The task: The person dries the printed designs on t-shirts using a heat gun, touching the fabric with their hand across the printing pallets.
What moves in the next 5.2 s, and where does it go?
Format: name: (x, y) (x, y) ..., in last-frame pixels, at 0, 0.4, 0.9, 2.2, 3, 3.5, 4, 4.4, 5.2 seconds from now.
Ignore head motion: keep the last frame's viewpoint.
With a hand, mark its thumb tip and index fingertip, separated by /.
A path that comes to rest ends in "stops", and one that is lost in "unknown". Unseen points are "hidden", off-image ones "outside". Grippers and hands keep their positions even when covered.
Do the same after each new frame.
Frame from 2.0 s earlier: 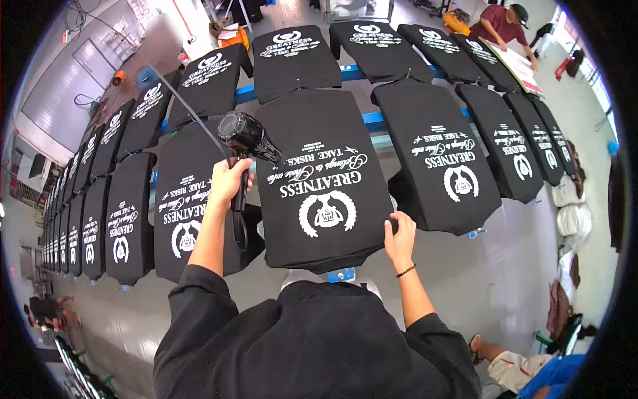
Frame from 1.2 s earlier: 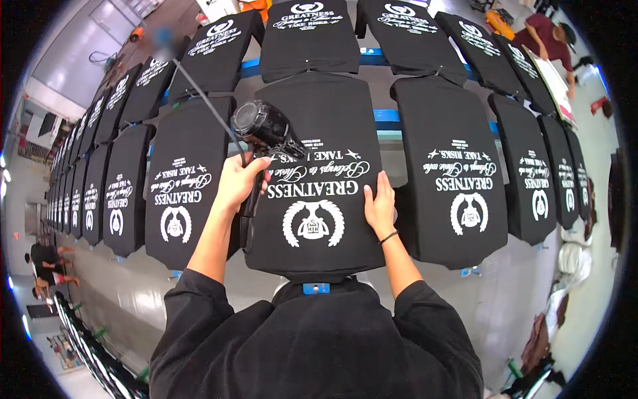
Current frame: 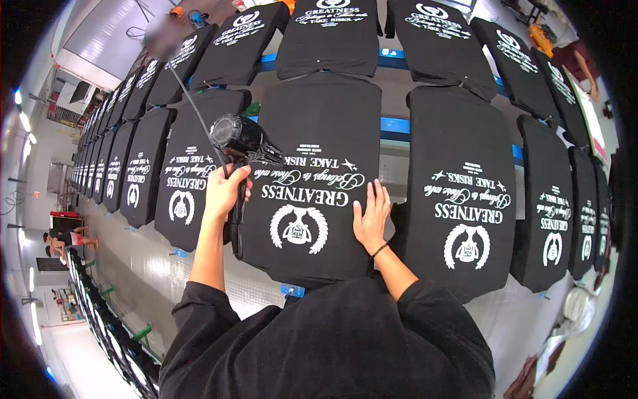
black corded heat gun (hair dryer): (240, 141) (269, 122) (230, 136) (299, 161) (278, 164) (223, 170) (200, 165) (208, 187) (291, 185)
left hand: (250, 167)/(249, 175) (273, 150)/(271, 158) (238, 161)/(239, 168) (303, 194)/(301, 199) (286, 196)/(286, 200) (234, 195)/(235, 203) (210, 187)/(212, 195) (216, 213)/(221, 213) (293, 220)/(294, 220)

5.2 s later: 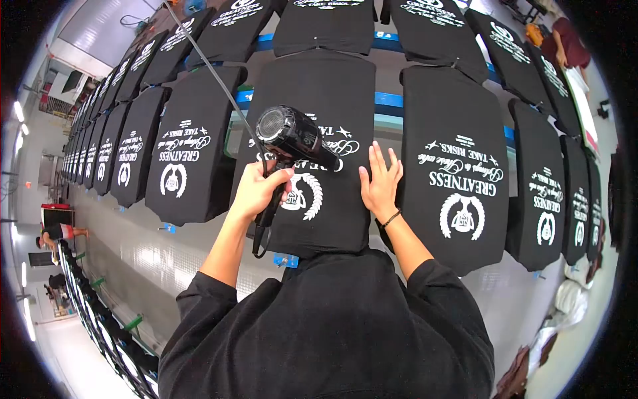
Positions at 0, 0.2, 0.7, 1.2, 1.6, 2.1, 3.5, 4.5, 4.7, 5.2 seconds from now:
black corded heat gun (hair dryer): (290, 137) (291, 135) (276, 143) (197, 158) (247, 147) (242, 162) (262, 176) (215, 178) (239, 173) (228, 201)
left hand: (291, 171)/(292, 173) (294, 170)/(293, 172) (281, 178)/(282, 182) (210, 181)/(212, 184) (258, 178)/(260, 181) (252, 192)/(254, 192) (264, 211)/(265, 213) (219, 208)/(221, 207) (241, 205)/(243, 204) (226, 232)/(227, 231)
right hand: (363, 169)/(372, 147) (360, 169)/(370, 147) (341, 173)/(348, 151) (330, 191)/(338, 166) (338, 184)/(344, 160) (339, 188)/(345, 167) (360, 197)/(371, 178) (295, 236)/(305, 215) (300, 236)/(311, 217) (305, 232)/(317, 213)

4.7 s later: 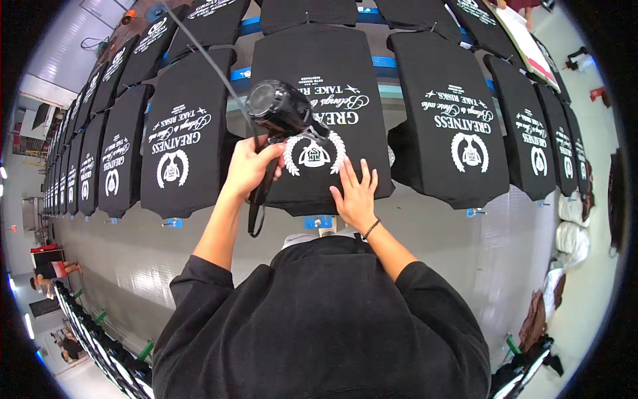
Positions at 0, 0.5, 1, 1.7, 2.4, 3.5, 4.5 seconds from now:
black corded heat gun (hair dryer): (279, 112) (269, 144) (259, 120) (363, 62) (520, 78) (490, 57) (471, 62)
left hand: (284, 146)/(284, 148) (270, 178)/(268, 181) (265, 152)/(265, 156) (366, 93)/(361, 101) (521, 97)/(517, 100) (494, 76)/(491, 82) (478, 83)/(476, 90)
right hand: (333, 188)/(343, 165) (338, 183)/(347, 160) (332, 187)/(343, 162) (430, 163)/(433, 152) (505, 152)/(510, 145) (497, 129)/(501, 121) (495, 130)/(494, 124)

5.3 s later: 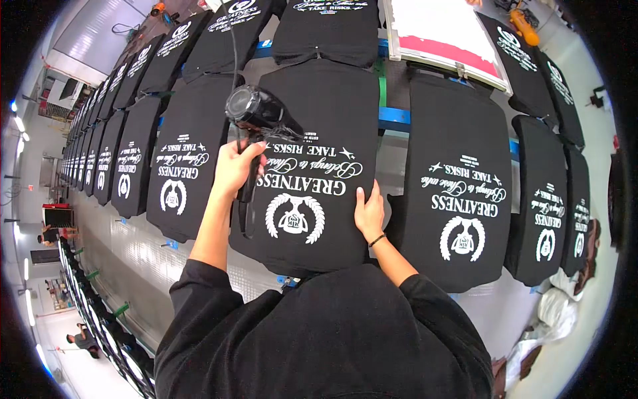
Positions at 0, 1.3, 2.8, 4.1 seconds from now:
black corded heat gun (hair dryer): (256, 113) (203, 150) (194, 165) (290, 150)
left hand: (264, 143)/(261, 151) (215, 177)/(215, 184) (209, 189)/(212, 195) (295, 187)/(296, 188)
right hand: (359, 190)/(375, 179) (364, 187)/(365, 189) unknown

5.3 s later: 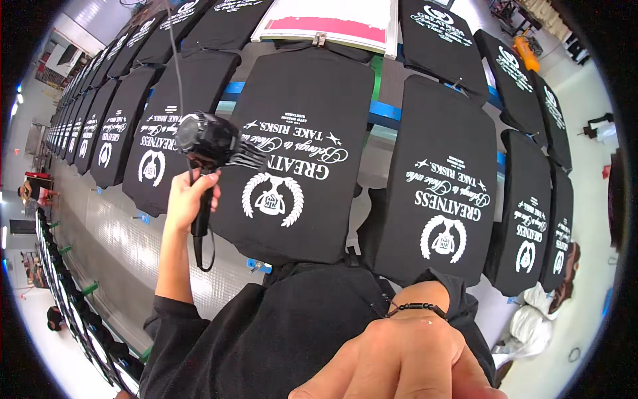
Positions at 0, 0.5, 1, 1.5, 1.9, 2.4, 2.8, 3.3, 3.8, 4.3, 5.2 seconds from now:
black corded heat gun (hair dryer): (211, 142) (273, 143) (179, 154) (173, 209) (175, 201) (240, 177) (231, 208) (226, 169) (177, 201) (208, 181) (224, 218)
left hand: (215, 175)/(219, 176) (272, 182)/(272, 184) (186, 184)/(191, 183) (180, 241)/(184, 237) (181, 233)/(184, 232) (236, 215)/(235, 217) (229, 245)/(227, 247) (228, 205)/(227, 211) (183, 233)/(188, 232) (213, 219)/(215, 219) (226, 255)/(229, 250)

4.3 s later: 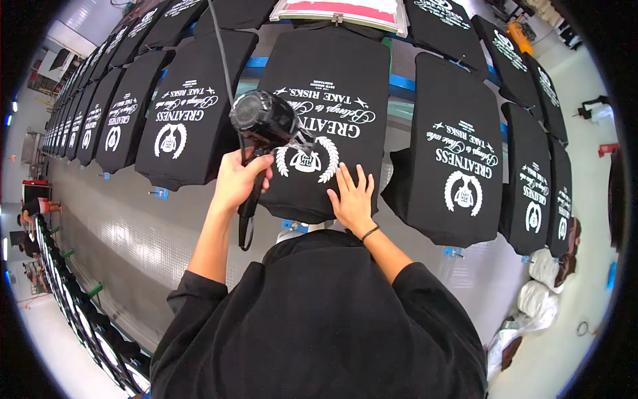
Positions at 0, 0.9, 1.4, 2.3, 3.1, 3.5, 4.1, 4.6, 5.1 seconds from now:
black corded heat gun (hair dryer): (265, 121) (289, 151) (495, 164) (551, 257) (502, 213) (514, 173) (503, 197) (520, 193) (506, 174)
left hand: (270, 158)/(269, 161) (290, 189)/(289, 187) (493, 203)/(484, 202) (542, 274)/(540, 258) (499, 246)/(492, 245) (511, 201)/(504, 202) (500, 228)/(494, 228) (516, 221)/(510, 219) (502, 202)/(496, 205)
right hand: (331, 191)/(340, 170) (402, 201)/(407, 217) (506, 215)/(508, 212) (603, 222)/(601, 229) (497, 202)/(503, 191) (502, 206)/(506, 197) (499, 214)/(500, 205) (500, 216)/(505, 206) (477, 224)/(485, 205)

